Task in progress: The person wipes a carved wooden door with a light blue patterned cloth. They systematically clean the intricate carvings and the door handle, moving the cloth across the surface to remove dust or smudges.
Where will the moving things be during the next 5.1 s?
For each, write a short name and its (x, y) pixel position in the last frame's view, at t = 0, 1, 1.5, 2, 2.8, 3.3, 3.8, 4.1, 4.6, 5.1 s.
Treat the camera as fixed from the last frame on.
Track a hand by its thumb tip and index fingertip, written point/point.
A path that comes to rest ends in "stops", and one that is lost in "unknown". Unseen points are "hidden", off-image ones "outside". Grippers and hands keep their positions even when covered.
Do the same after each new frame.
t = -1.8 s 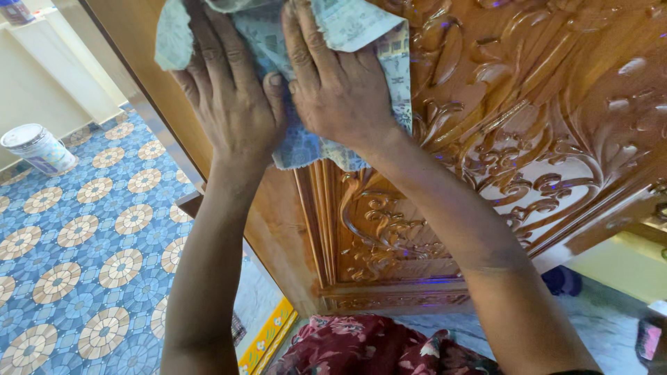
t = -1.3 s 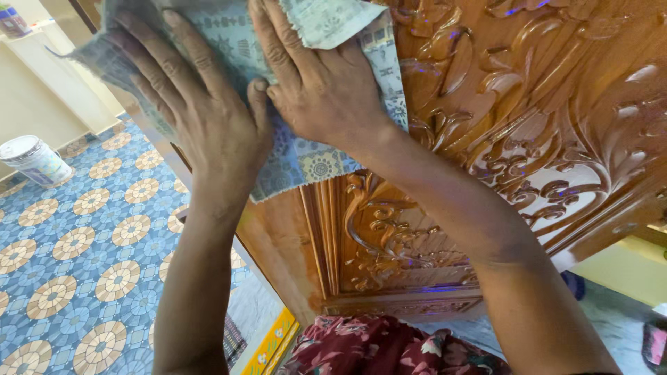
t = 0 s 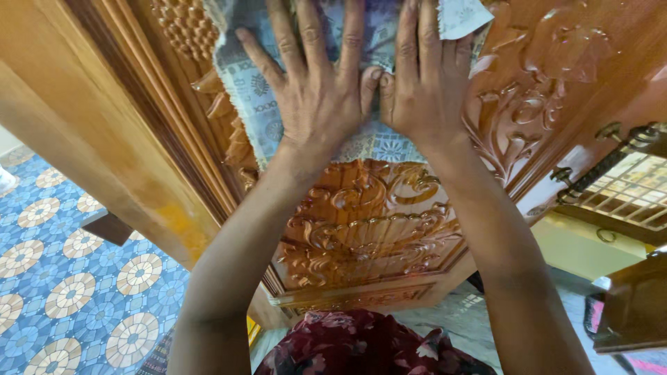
light blue patterned cloth: (349, 68) (438, 96) (398, 120) (362, 144) (300, 179) (239, 167) (256, 197) (313, 199) (377, 157) (387, 197)
left hand: (377, 60)/outside (459, 113)/(471, 70) (405, 142)/(414, 115) (361, 164)/(362, 144) (287, 201)/(277, 179) (237, 178)/(208, 160) (263, 204)/(243, 194) (320, 207)/(308, 190) (377, 172)/(367, 161) (385, 205)/(378, 188)
right hand: (384, 66)/(412, 3) (467, 117)/(512, 73) (407, 137)/(444, 105) (369, 167)/(392, 137) (298, 203)/(320, 164) (248, 188)/(254, 158) (275, 214)/(277, 195) (334, 225)/(347, 203) (390, 170)/(400, 155) (394, 205)/(400, 189)

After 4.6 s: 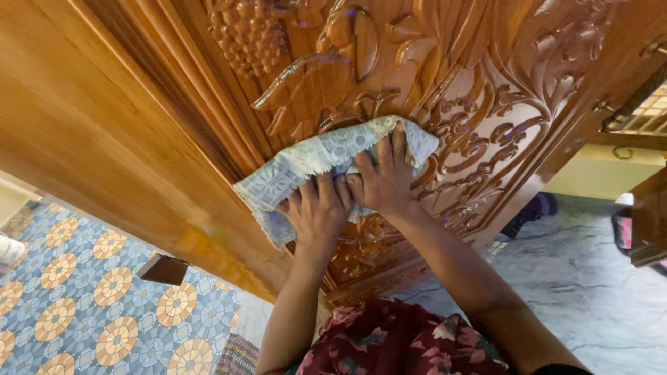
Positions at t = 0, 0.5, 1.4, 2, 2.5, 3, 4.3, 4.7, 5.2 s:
light blue patterned cloth: (336, 161) (362, 194) (406, 155) (396, 207) (442, 129) (423, 161) (381, 213) (377, 220) (389, 223)
left hand: (339, 176)/(326, 168) (362, 202)/(350, 188) (405, 176)/(404, 160) (406, 222)/(402, 212) (438, 163)/(441, 141) (418, 186)/(425, 168) (379, 233)/(380, 221) (375, 245)/(373, 228) (386, 253)/(382, 245)
right hand: (351, 172)/(359, 152) (372, 198)/(373, 182) (417, 165)/(434, 138) (411, 212)/(416, 195) (458, 138)/(479, 105) (434, 167)/(438, 145) (388, 225)/(384, 211) (387, 228)/(386, 215) (399, 232)/(405, 228)

